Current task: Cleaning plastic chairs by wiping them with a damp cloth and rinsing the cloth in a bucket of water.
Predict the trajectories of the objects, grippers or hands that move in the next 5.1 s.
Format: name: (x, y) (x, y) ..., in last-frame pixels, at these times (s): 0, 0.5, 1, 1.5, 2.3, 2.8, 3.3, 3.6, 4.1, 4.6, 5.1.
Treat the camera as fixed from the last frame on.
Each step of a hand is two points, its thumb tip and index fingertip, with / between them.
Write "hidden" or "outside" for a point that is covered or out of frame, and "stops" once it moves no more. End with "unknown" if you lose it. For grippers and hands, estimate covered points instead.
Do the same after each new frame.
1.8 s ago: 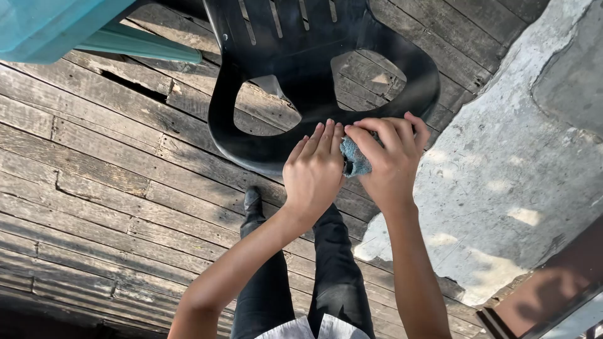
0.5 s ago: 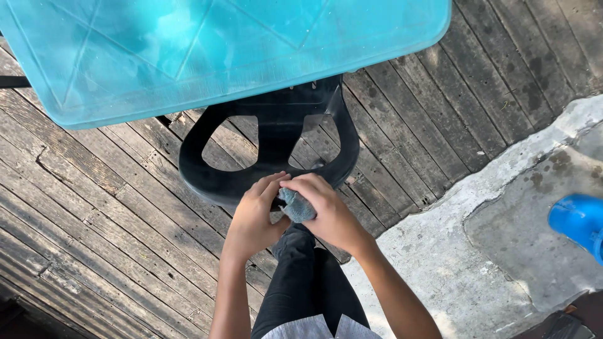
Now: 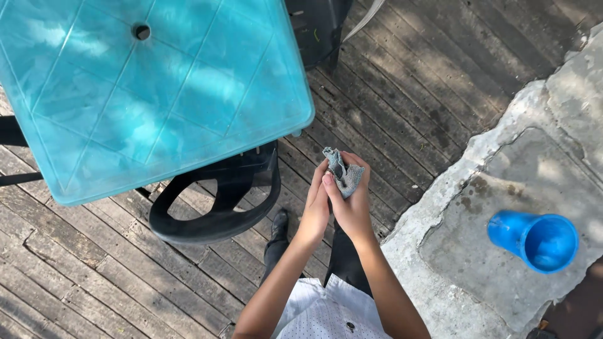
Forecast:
blue-grey cloth: (344, 174) (473, 52) outside outside outside outside outside outside outside outside outside
dusty dark grey plastic chair: (318, 28) (318, 28) (318, 28) (305, 14) outside outside outside stops
left hand: (328, 175)/(332, 158) (444, 60)/(447, 49) outside outside outside outside outside outside outside outside outside
right hand: (328, 178)/(343, 155) (471, 55)/(469, 30) outside outside outside outside outside outside outside outside outside

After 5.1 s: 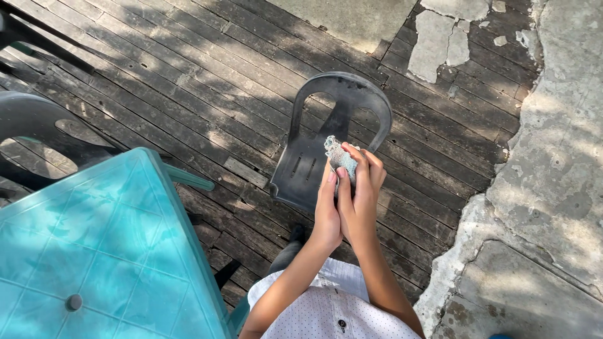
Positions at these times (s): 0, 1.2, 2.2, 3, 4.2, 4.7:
blue-grey cloth: (340, 161) (352, 82) (309, 30) (349, 45) (348, 115) (352, 114)
left hand: (331, 173)/(345, 152) (345, 95)/(351, 85) (304, 34)/(305, 31) (340, 51)/(329, 52) (342, 115)/(340, 112) (338, 120)/(336, 117)
right hand: (341, 171)/(345, 148) (357, 90)/(356, 71) (309, 32)/(312, 25) (351, 50)/(346, 48) (354, 116)/(350, 109) (352, 123)/(346, 117)

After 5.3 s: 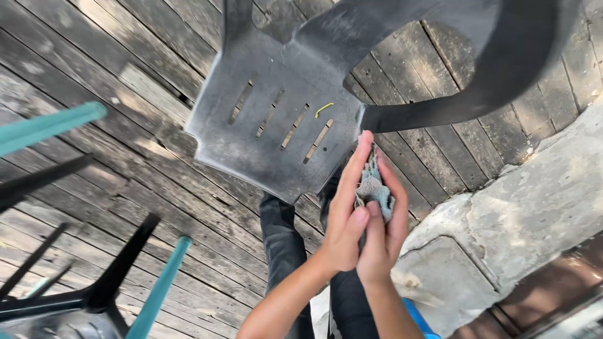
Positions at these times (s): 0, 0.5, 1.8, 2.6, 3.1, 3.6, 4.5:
blue-grey cloth: (373, 188) (450, 148) outside outside outside outside outside
left hand: (361, 209)/(362, 146) (420, 164)/(423, 103) outside outside outside outside outside
right hand: (374, 205)/(384, 167) (457, 157)/(476, 115) outside outside outside outside outside

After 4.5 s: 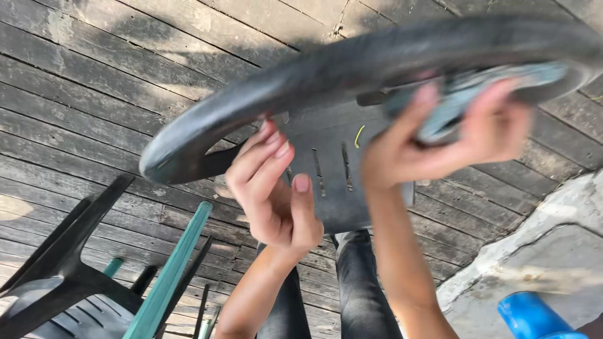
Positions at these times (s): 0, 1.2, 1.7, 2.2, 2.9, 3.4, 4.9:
blue-grey cloth: (466, 102) (363, 120) (330, 122) (330, 93) (351, 90) (340, 101) (339, 127)
left hand: (301, 172)/(284, 150) (269, 180)/(257, 169) (305, 164)/(293, 147) (314, 154)/(297, 139) (316, 150)/(303, 133) (312, 145)/(304, 127) (352, 159)/(344, 142)
right hand: (436, 87)/(503, 84) (358, 119)/(347, 122) (332, 125)/(314, 133) (335, 96)/(317, 96) (333, 106)/(322, 103) (340, 114)/(326, 109) (355, 139)/(340, 129)

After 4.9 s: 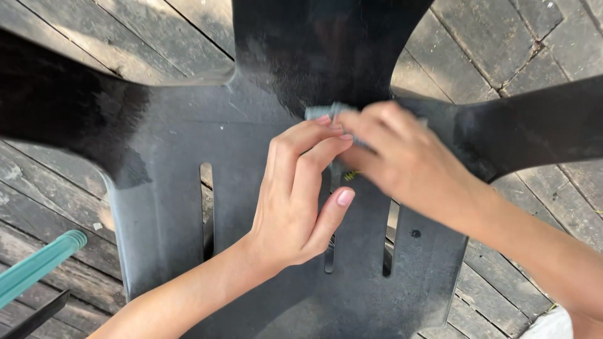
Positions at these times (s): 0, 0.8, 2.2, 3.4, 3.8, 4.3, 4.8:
blue-grey cloth: (330, 118) (386, 140) (219, 196) (213, 114) (186, 163) (202, 273) outside
left hand: (350, 186)/(343, 138) (387, 204)/(373, 142) (182, 222)/(149, 182) (188, 218)/(156, 151) (44, 307)/(47, 229) outside/(55, 319) outside
right hand: (354, 154)/(332, 121) (392, 183)/(386, 157) (240, 186)/(203, 168) (244, 166)/(211, 143) (218, 175)/(159, 150) outside/(133, 338) outside

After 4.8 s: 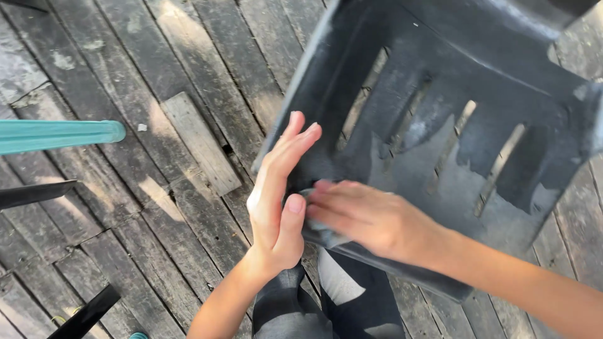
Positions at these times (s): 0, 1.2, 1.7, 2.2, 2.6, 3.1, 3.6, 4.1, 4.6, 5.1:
blue-grey cloth: (323, 229) hidden hidden (462, 258) hidden hidden hidden (516, 276) (525, 190) (533, 174)
left hand: (297, 195)/(304, 139) (532, 233)/(547, 186) (516, 249)/(523, 216) (409, 276)/(417, 236) (285, 242)/(311, 187) (257, 235)/(289, 194) (388, 261)/(409, 238) (489, 282)/(530, 239) (529, 265)/(544, 197) (514, 265)/(527, 196)
right hand: (342, 226)/(313, 209) (466, 243)/(462, 228) (472, 280)/(459, 256) (458, 272)/(471, 246) (306, 244)/(306, 231) (272, 241)/(273, 225) (352, 252)/(358, 237) (519, 286)/(527, 267) (521, 199)/(529, 179) (528, 185)/(539, 162)

